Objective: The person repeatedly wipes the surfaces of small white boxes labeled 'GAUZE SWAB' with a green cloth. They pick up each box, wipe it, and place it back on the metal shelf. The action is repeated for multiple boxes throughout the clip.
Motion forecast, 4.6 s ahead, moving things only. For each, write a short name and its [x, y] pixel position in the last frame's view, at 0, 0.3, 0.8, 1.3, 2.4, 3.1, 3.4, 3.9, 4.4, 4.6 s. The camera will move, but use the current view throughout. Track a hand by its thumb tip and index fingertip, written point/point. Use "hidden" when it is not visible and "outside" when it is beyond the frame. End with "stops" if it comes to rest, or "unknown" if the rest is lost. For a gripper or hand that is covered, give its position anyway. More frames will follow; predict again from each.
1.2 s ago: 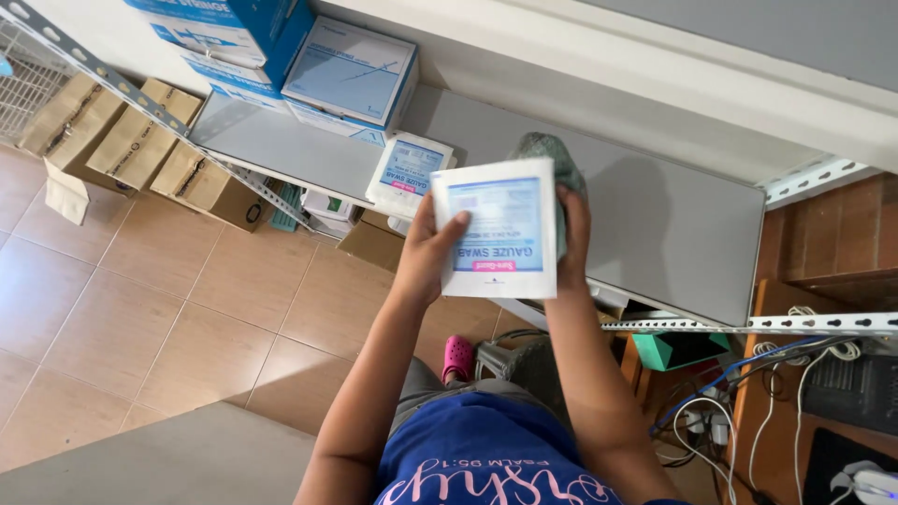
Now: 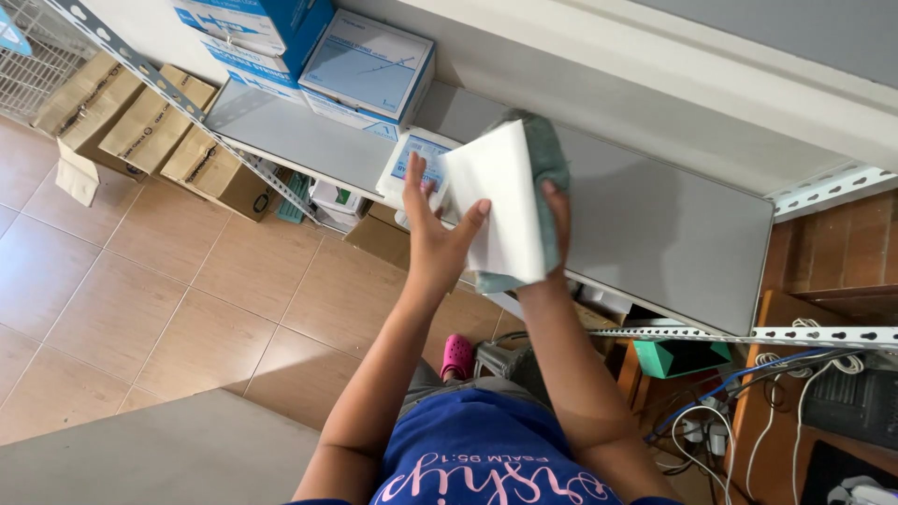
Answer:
green cloth: [544, 189] [471, 209] [498, 151] [441, 238] [434, 219] [540, 262] [568, 213] [522, 166] [517, 227] [474, 239]
white gauze swab packet: [494, 201] [480, 220] [459, 249] [406, 167] [426, 160] [421, 166] stops
white gauze swab packet: hidden [538, 208] [538, 208] [538, 208] [538, 208] [525, 200] [508, 210] [490, 243] [485, 214] [464, 210]
left hand: [489, 202]/[411, 152] [442, 184]/[462, 171] [433, 220]/[442, 225] [389, 140]/[375, 136] [410, 143]/[389, 126] [511, 206]/[489, 203] [492, 210]/[488, 186] [494, 215]/[494, 195] [480, 219]/[440, 170] [451, 233]/[441, 178]
right hand: [556, 180]/[531, 174] [454, 238]/[473, 190] [489, 162]/[509, 123] [437, 234]/[427, 194] [426, 207]/[435, 179] [541, 243]/[543, 219] [567, 204]/[587, 179] [493, 194]/[508, 154] [521, 222]/[541, 182] [472, 252]/[503, 197]

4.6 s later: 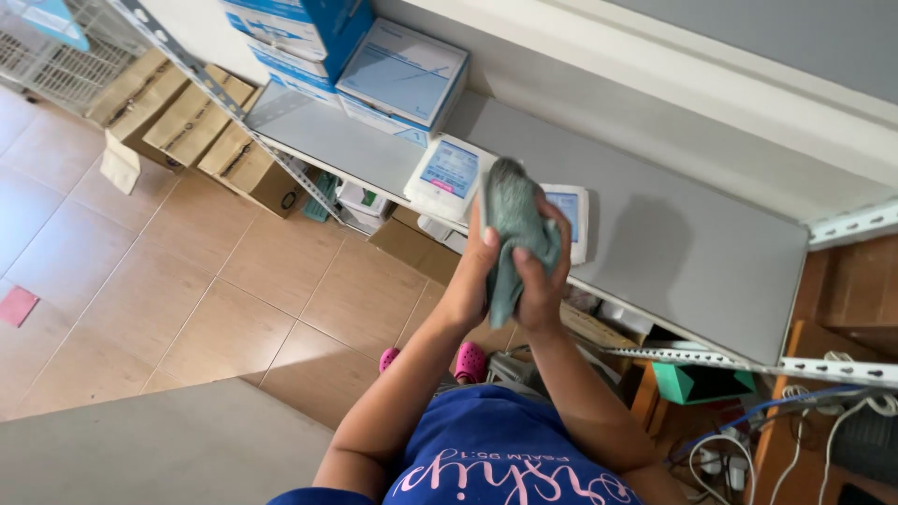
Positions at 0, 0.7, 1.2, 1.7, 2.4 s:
green cloth: [514, 231] [438, 247] [524, 210] [435, 267] [434, 255]
white gauze swab packet: [501, 207] [428, 188] [470, 217] [423, 186] [426, 169]
left hand: [496, 221]/[484, 171] [386, 224]/[442, 219] [447, 234]/[374, 187] [394, 216]/[448, 204] [393, 229]/[418, 211]
right hand: [512, 244]/[543, 193] [422, 278]/[430, 237] [474, 226]/[507, 219] [421, 303]/[443, 246] [427, 282]/[431, 250]

